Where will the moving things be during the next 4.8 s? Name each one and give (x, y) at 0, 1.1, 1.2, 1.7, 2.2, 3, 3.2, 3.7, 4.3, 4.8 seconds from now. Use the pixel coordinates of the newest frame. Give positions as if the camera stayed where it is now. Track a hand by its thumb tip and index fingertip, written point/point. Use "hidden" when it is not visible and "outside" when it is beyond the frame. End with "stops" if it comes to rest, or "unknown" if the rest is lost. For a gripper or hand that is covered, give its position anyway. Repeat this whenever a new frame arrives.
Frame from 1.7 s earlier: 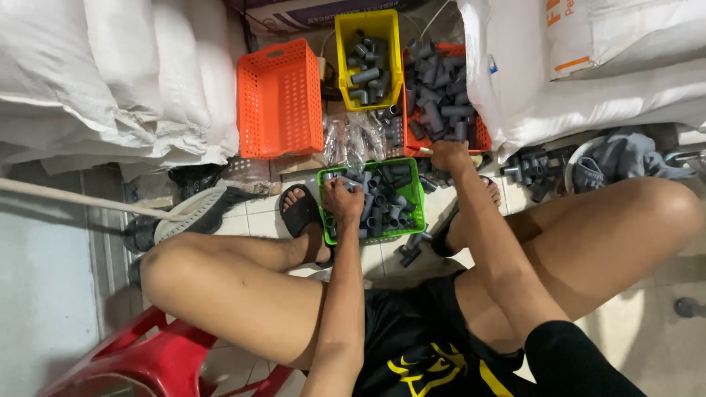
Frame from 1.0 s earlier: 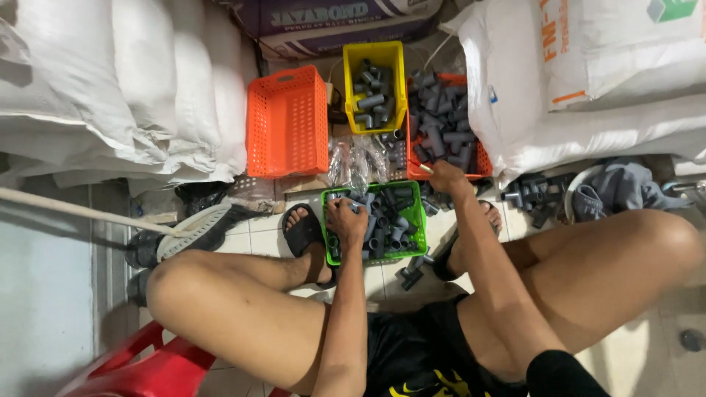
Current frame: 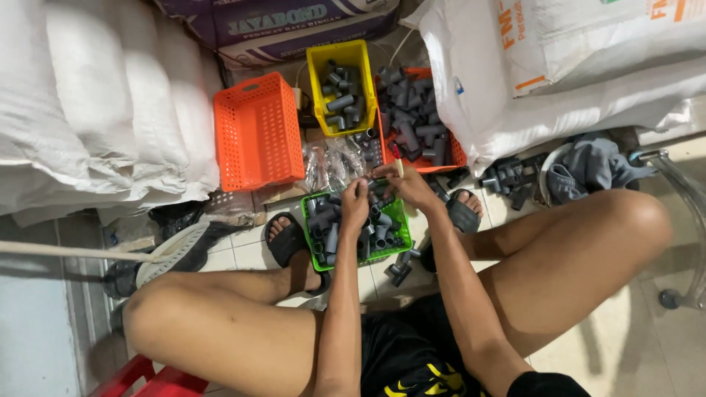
paintbrush with cream handle and red tip: (399, 169) (403, 176) (388, 185) (375, 200) (384, 178) (380, 194) (385, 187) (358, 202) (377, 186) (377, 184)
gray PVC tee fitting: (365, 185) (350, 203) (353, 203) (355, 202) (357, 202) (343, 191) (344, 193) (334, 188) stops
gray PVC tee fitting: hidden (398, 154) (372, 176) hidden hidden hidden hidden hidden hidden hidden
left hand: (362, 182)/(367, 179) (361, 199)/(359, 200) (351, 192)/(354, 195) (350, 183)/(353, 186) (353, 185)/(360, 194) (328, 169)/(340, 174) (333, 175)/(342, 182) (321, 171)/(333, 176) (321, 170)/(332, 173) (320, 167)/(330, 171)
right hand: (389, 176)/(377, 169) (403, 182)/(390, 169) (387, 193)/(376, 191) (376, 211)/(363, 213) (374, 183)/(367, 189) (361, 205)/(358, 196) (363, 192)/(363, 181) (345, 207)/(346, 202) (360, 188)/(362, 180) (356, 173)/(358, 168)

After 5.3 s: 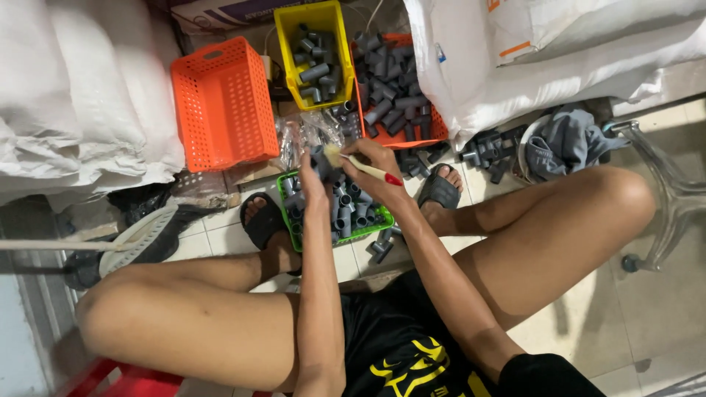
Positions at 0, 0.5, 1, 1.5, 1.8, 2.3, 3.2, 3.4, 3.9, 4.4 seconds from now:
gray PVC tee fitting: (321, 164) (321, 169) (307, 167) (306, 166) (307, 165) (322, 167) (322, 183) (320, 183) (319, 182) (311, 179)
left hand: (308, 146)/(315, 147) (323, 149)/(317, 155) (319, 150)/(308, 154) (313, 150)/(308, 152) (301, 153)/(299, 153) (306, 151)/(303, 149) (309, 153)/(320, 166) (311, 152)/(317, 167) (296, 153)/(306, 165) (295, 159)/(303, 171)
right hand: (342, 162)/(344, 156) (348, 163)/(342, 154) (343, 162)/(336, 158) (342, 160)/(338, 155) (345, 162)/(345, 158) (351, 159)/(349, 149) (349, 181)/(343, 173) (347, 174)/(342, 165) (336, 170)/(333, 158) (343, 179)/(338, 169)

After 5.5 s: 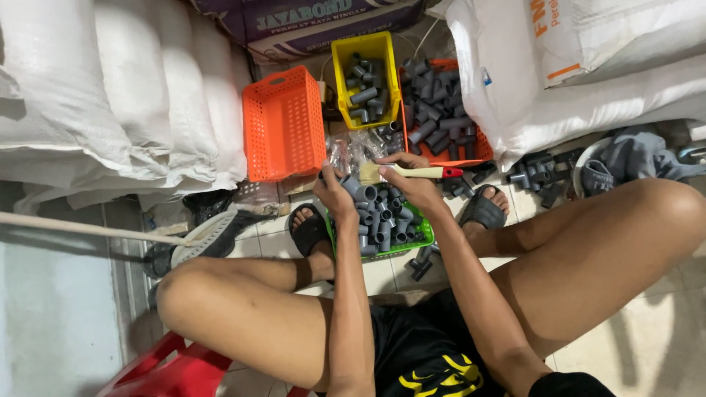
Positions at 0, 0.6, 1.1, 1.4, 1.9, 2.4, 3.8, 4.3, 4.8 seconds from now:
paintbrush with cream handle and red tip: (409, 172) (409, 176) (390, 195) (410, 180) (411, 179) (415, 179) (421, 164) (399, 187) (428, 170)
gray PVC tee fitting: (345, 183) (340, 182) (330, 179) (330, 173) (338, 170) (356, 177) (348, 178) (331, 179) (338, 182)
gray PVC tee fitting: hidden hidden (362, 183) (365, 178) (360, 158) (375, 164) (376, 156) (356, 159) (365, 163)
left hand: (326, 161)/(342, 176) (326, 159)/(337, 178) (337, 162)/(339, 172) (345, 151)/(342, 171) (358, 157)/(351, 173) (383, 174)/(369, 185) (379, 160)/(364, 179) (346, 159)/(337, 180) (354, 161)/(344, 180)
right hand: (379, 169)/(378, 161) (380, 171)/(379, 166) (358, 184)/(351, 172) (366, 171)/(369, 157) (383, 163)/(384, 149) (388, 162)/(391, 158) (389, 173)/(393, 167) (374, 181)/(375, 175) (392, 164)/(398, 161)

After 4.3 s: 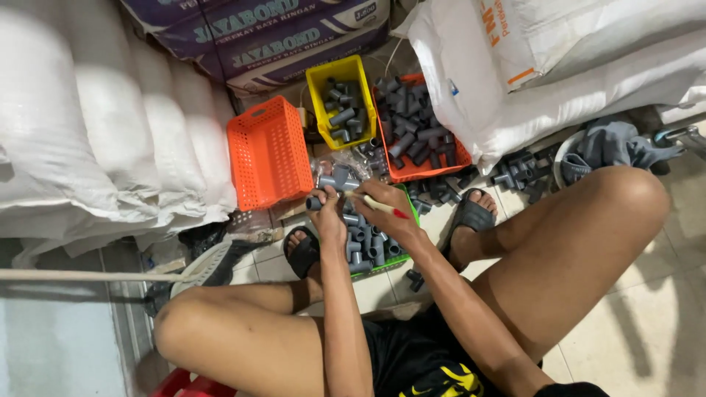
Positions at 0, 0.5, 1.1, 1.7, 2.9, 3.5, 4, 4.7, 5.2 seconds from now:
paintbrush with cream handle and red tip: (378, 205) (411, 187) (410, 187) (400, 191) (382, 206) (381, 202) (369, 196) (380, 182) (391, 175)
gray PVC tee fitting: (316, 203) (323, 205) hidden hidden hidden hidden (336, 194) (355, 188) (355, 183)
gray PVC tee fitting: (339, 181) (347, 183) (349, 200) (340, 198) (325, 207) (339, 204) hidden hidden hidden
left hand: (329, 182)/(322, 203) (336, 183)/(328, 202) (336, 182)/(349, 180) (328, 190)/(340, 183) (320, 187)/(335, 173) (319, 190)/(334, 176) (361, 175)/(355, 188) (344, 178)/(346, 180) (346, 177)/(357, 168)
right hand: (353, 202)/(354, 196) (373, 183)/(378, 179) (360, 199)/(363, 186) (365, 208)/(367, 201) (353, 224)/(349, 214) (365, 223)/(364, 215) (367, 210)/(365, 200) (364, 192)/(364, 181) (368, 180)/(369, 174)

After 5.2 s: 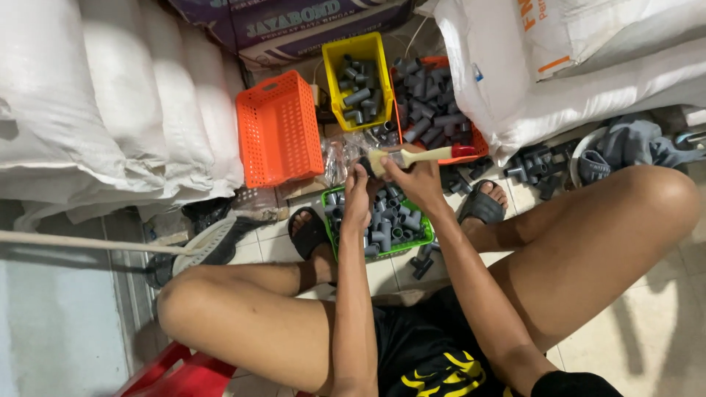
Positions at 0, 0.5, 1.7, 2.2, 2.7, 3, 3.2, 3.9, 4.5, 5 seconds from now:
paintbrush with cream handle and red tip: (419, 157) (411, 164) (395, 195) stops
gray PVC tee fitting: (365, 169) (358, 172) (345, 173) (348, 177) (353, 169) (364, 167) (363, 168) (368, 171) stops
left hand: (357, 163)/(368, 154) (361, 161)/(357, 168) (348, 162)/(336, 161) (337, 168)/(343, 164) (342, 162)/(340, 168) (370, 160)/(360, 155) (372, 161)/(360, 158) (377, 164)/(372, 157) (381, 172)/(377, 166) (376, 169)/(381, 166)
right hand: (379, 166)/(381, 160) (379, 169)/(380, 156) (403, 216)/(407, 214) (411, 224)/(413, 220) (405, 153)/(397, 154) (405, 154)/(397, 151) (395, 163)/(397, 150) (387, 172)/(389, 156) (384, 182)/(384, 164) (379, 176)/(383, 163)

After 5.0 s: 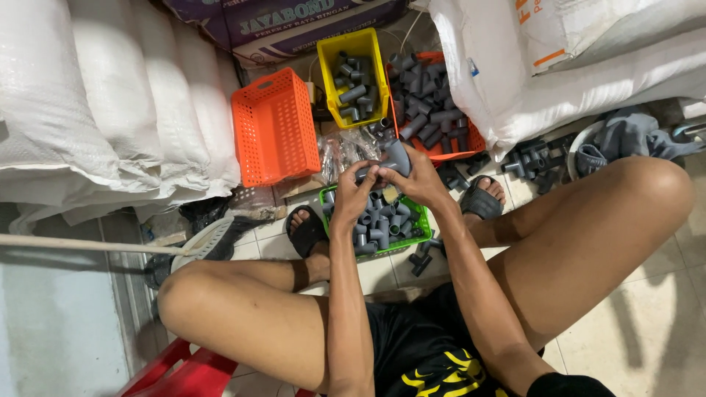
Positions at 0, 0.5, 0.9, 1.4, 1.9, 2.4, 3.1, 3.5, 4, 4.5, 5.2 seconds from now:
gray PVC tee fitting: (365, 173) (367, 171) (369, 169) (372, 169) (376, 172) (377, 170) (376, 170) (374, 170) (380, 172) (370, 171) (365, 176)
gray PVC tee fitting: (395, 160) (397, 162) (403, 156) (406, 154) (407, 151) (408, 151) (407, 151) (406, 152) (407, 158) (402, 158) (401, 164)
right hand: (377, 173)/(382, 160) (377, 177)/(384, 161) (383, 162)/(386, 158) (393, 155)/(391, 156) (392, 154)/(395, 157) (391, 154)/(396, 159) (392, 151)/(395, 159) (391, 151)/(394, 159) (393, 154)/(397, 163) (386, 154)/(391, 165) (387, 174)/(386, 163)

